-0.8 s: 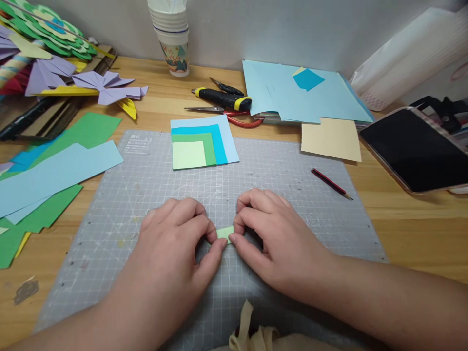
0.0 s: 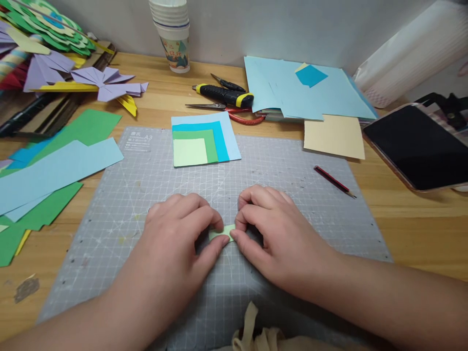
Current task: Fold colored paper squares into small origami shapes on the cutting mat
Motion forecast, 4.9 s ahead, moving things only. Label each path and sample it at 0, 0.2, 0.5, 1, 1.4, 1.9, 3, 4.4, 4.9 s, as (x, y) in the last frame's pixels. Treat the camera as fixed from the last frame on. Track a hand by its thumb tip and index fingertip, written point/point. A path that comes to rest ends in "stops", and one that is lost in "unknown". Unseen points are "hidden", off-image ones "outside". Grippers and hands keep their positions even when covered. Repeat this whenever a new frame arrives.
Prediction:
small light green folded paper: (224, 233) (226, 236) (227, 234) (228, 235) (228, 235) (230, 234) (236, 261) stops
left hand: (222, 233)/(220, 236) (215, 231)/(229, 238) (202, 222)/(224, 238) (203, 223)/(223, 239) (205, 223)/(223, 238) (214, 238)/(222, 242) (228, 254)/(227, 270) (231, 259)/(221, 280) (230, 253)/(220, 275)
right hand: (239, 228)/(241, 236) (239, 226)/(241, 234) (238, 243)/(239, 249) (228, 287)/(215, 265) (243, 262)/(229, 251) (250, 246)/(257, 261) (247, 265)/(261, 281) (238, 266)/(251, 273) (239, 258)/(249, 264)

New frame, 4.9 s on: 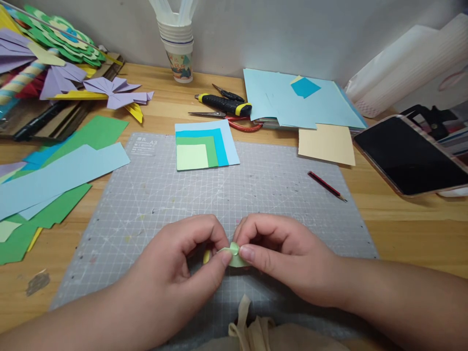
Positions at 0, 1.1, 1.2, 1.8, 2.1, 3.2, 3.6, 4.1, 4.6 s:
left hand: (229, 249)/(220, 269) (234, 255)/(223, 273) (234, 254)/(222, 271) (223, 243)/(215, 264) (226, 244)/(225, 258) (232, 245)/(233, 252) (233, 245)/(236, 253) (232, 244)/(231, 262) (233, 241)/(230, 264)
right hand: (237, 253)/(245, 259) (239, 257)/(251, 264) (239, 258)/(250, 264) (245, 246)/(249, 255) (243, 248)/(251, 261) (239, 248)/(246, 257) (242, 242)/(247, 255) (244, 251)/(249, 262) (244, 247)/(251, 259)

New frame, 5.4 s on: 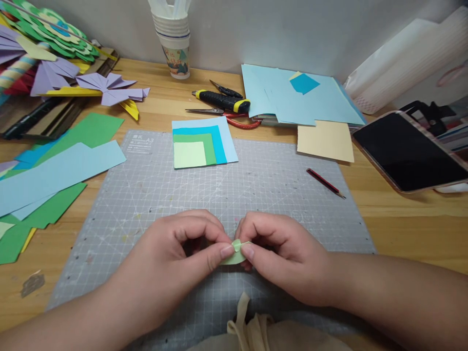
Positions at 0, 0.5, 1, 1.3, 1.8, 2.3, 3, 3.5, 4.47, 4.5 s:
small light green folded paper: (235, 253) (235, 253) (234, 253) (240, 262) (239, 246) (241, 247) (246, 233) (248, 232) (247, 237) (247, 237)
left hand: (231, 245)/(227, 268) (233, 244)/(229, 266) (232, 243)/(227, 265) (236, 252)/(231, 268) (233, 245)/(227, 262) (229, 243)/(226, 260) (232, 238)/(234, 253) (238, 242)/(236, 252) (234, 241)/(232, 258) (234, 241)/(232, 258)
right hand: (241, 250)/(250, 259) (241, 253)/(249, 263) (237, 252)/(247, 259) (236, 251)/(245, 254) (233, 256)/(249, 263) (235, 251)/(253, 261) (234, 239)/(248, 250) (236, 236)/(252, 249) (236, 244)/(253, 257) (236, 245)/(253, 257)

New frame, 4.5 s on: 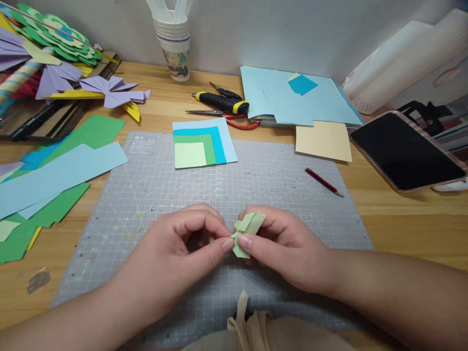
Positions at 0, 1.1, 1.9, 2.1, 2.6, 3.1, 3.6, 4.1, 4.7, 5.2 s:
small light green folded paper: (246, 234) (245, 239) (248, 242) (248, 244) (246, 249) (245, 250) (244, 251) (245, 251) stops
left hand: (233, 238)/(232, 255) (234, 240)/(224, 260) (235, 239)/(234, 253) (236, 239)/(235, 257) (243, 255)/(236, 256) (244, 255)/(232, 260) (243, 254)/(231, 260) stops
right hand: (235, 241)/(251, 253) (234, 244)/(249, 259) (238, 243)/(251, 256) (240, 248)/(253, 260) (239, 253)/(261, 262) (239, 255)/(263, 262) (238, 254)/(263, 264) (241, 257)/(262, 264) (241, 261)/(260, 267) (237, 255)/(259, 266)

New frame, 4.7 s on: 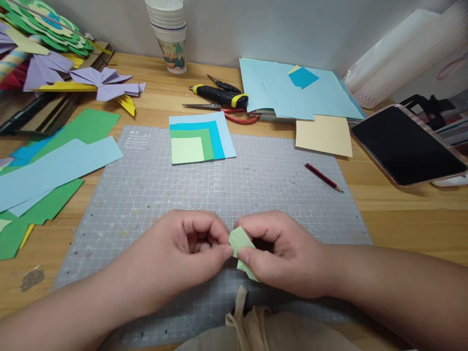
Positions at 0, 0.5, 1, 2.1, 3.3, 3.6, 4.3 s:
small light green folded paper: (243, 252) (244, 251) (242, 250) (238, 249) (241, 241) stops
left hand: (235, 249)/(228, 259) (239, 248)/(227, 260) (238, 243)/(224, 252) (234, 244)/(224, 252) (235, 239)/(233, 240) (234, 239)/(232, 240) (236, 233)/(228, 243)
right hand: (240, 258)/(259, 263) (235, 251)/(258, 262) (230, 245)/(252, 257) (232, 247)/(251, 258) (233, 237)/(249, 247) stops

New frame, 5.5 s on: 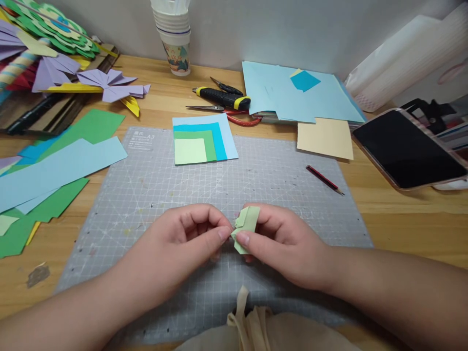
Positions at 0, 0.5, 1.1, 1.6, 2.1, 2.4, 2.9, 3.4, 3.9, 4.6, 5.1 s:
small light green folded paper: (245, 229) (243, 231) (240, 243) (242, 239) (239, 241) (242, 236) (239, 242) (247, 231) stops
left hand: (236, 231)/(229, 246) (236, 235)/(229, 244) (221, 246)/(216, 260) (223, 241)/(222, 257) (221, 242)/(228, 256) (223, 241)/(224, 255) (220, 245)/(221, 260) (234, 237)/(233, 248) (238, 245)/(232, 244) (240, 243)/(230, 243) (236, 239)/(230, 246)
right hand: (234, 238)/(249, 251) (234, 242)/(248, 253) (231, 252)/(250, 263) (236, 246)/(255, 260) (236, 247)/(256, 259) (237, 241)/(253, 256) (235, 250)/(255, 262) (236, 239)/(255, 252) (237, 244)/(254, 257) stops

